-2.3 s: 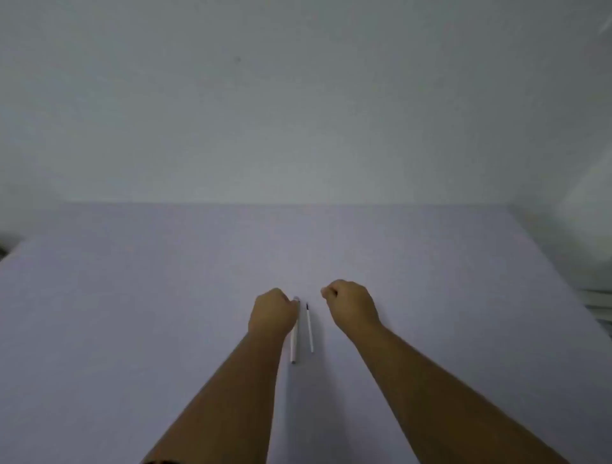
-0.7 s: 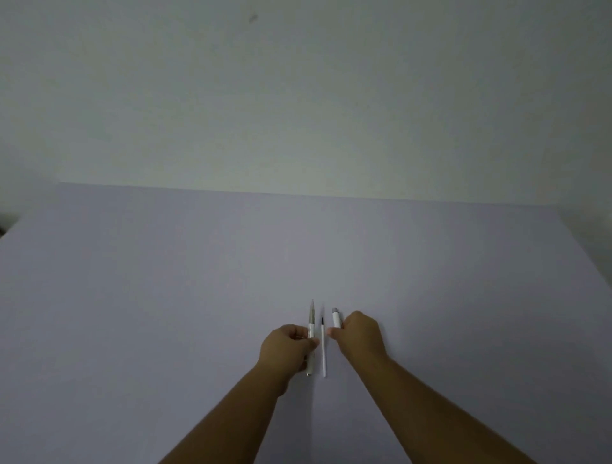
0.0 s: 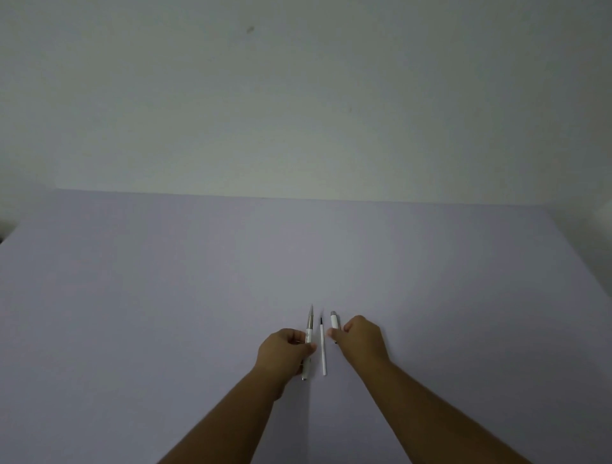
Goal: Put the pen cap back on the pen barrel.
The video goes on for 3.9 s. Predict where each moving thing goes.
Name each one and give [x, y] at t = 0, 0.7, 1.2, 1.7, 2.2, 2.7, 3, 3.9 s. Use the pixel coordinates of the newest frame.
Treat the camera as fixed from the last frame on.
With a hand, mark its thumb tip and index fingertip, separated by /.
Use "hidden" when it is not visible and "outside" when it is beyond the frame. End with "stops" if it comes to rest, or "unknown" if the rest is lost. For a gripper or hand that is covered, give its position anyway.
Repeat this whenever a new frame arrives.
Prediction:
white pen barrel: [307, 354] [311, 337] [308, 339] [313, 342] [316, 343] stops
silver pen tip section: [311, 318] [324, 299] [322, 301] [327, 304] [330, 304] [329, 306] [329, 307] [335, 285]
left hand: [313, 344]/[311, 343] [314, 322]/[322, 330] [311, 324]/[315, 327] [316, 327]/[319, 330] [318, 328]/[322, 331] [318, 330]/[322, 330] [317, 330]/[321, 331] [322, 338]/[327, 322]
right hand: [328, 325]/[344, 334] [313, 297]/[319, 306] [315, 299]/[314, 300] [319, 306]/[317, 306] [318, 300]/[322, 305] [326, 302]/[319, 290] [322, 301]/[320, 287] [332, 277]/[333, 267]

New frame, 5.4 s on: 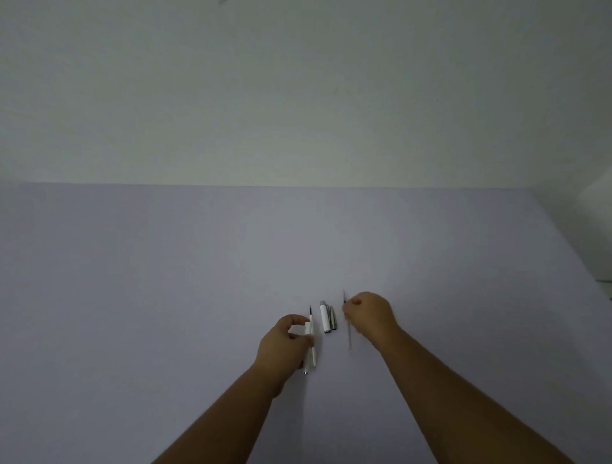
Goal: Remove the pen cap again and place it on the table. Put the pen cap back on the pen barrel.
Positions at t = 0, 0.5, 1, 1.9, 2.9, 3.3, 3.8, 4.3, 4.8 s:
white pen barrel: [307, 347] [301, 346] [277, 340] [297, 331] [290, 338] [297, 339] [304, 338] [312, 330] [316, 332]
silver pen tip section: [333, 318] [333, 318] [333, 318] hidden [331, 314] [331, 287] [323, 294] [323, 301] [327, 302]
white ink refill: [313, 337] [313, 337] [305, 317] [316, 308] [299, 311] [307, 314] [313, 316] hidden hidden
clear refill with dark ink: [347, 319] [344, 328] [353, 354] stops
left hand: [310, 338]/[310, 322] [302, 335]/[299, 325] [281, 328]/[273, 321] [302, 329]/[303, 320] [295, 334]/[298, 314] [302, 334]/[306, 317] [310, 331]/[315, 314] [316, 328]/[314, 321] [320, 326]/[317, 320]
right hand: [346, 304]/[347, 316] [339, 311]/[347, 322] [315, 331]/[311, 326] [315, 301]/[314, 308] [338, 315]/[342, 318] [332, 293]/[331, 296] [320, 299]/[317, 296] [311, 303]/[314, 303] [312, 297]/[329, 313]

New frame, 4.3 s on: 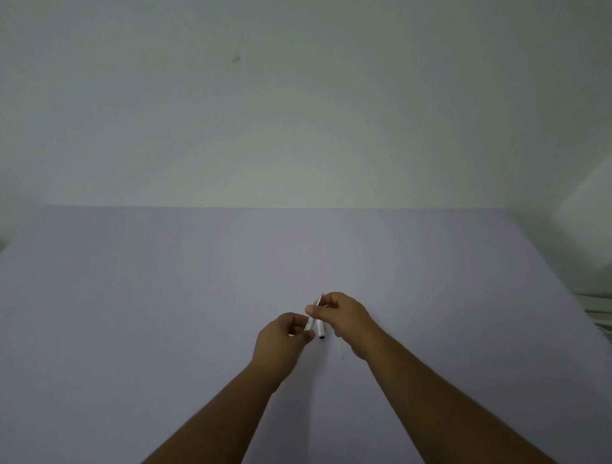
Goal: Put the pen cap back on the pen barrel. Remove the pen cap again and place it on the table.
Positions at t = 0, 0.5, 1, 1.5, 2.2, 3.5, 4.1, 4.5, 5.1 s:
right hand: [307, 305]/[310, 307] [308, 300]/[323, 314] [313, 290]/[318, 307] [312, 293]/[328, 306] [316, 290]/[317, 298] [315, 292]/[333, 307] [314, 296]/[333, 312] [316, 293]/[328, 309] [317, 288]/[318, 301]

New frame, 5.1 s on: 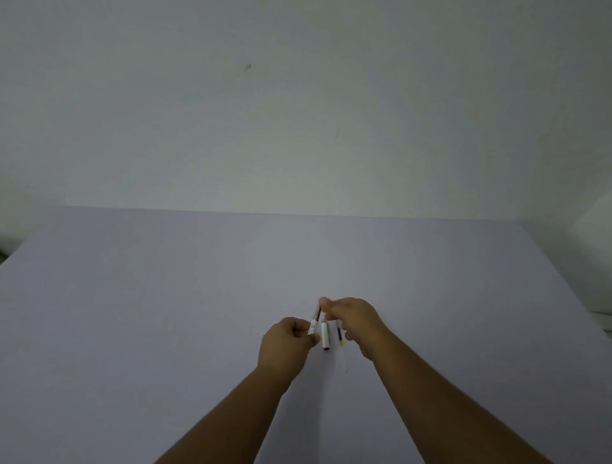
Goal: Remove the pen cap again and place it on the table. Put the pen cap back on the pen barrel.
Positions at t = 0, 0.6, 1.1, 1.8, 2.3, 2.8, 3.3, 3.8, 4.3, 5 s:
white pen barrel: [312, 334] [293, 352] [299, 354] [305, 359] [310, 359] [315, 358] [320, 356] stops
white pen cap with clip: [324, 336] [324, 332] [321, 291] [318, 311] [321, 318] stops
silver pen tip section: [318, 311] [299, 319] [308, 322] [314, 330] hidden hidden hidden hidden hidden hidden
left hand: [316, 333]/[312, 328] [301, 341]/[298, 338] [307, 343]/[305, 340] [314, 346]/[313, 343] [318, 345]/[317, 345] [321, 344]/[316, 342] [325, 344]/[315, 342] [326, 342]/[319, 342] [322, 339]/[316, 341] [320, 340]/[314, 341]
right hand: [323, 299]/[323, 312] [324, 327]/[329, 322] [323, 294]/[317, 289] [319, 311]/[314, 309] [323, 319]/[315, 319] [347, 330]/[344, 335] [340, 344]/[338, 346] [336, 342]/[336, 345] stops

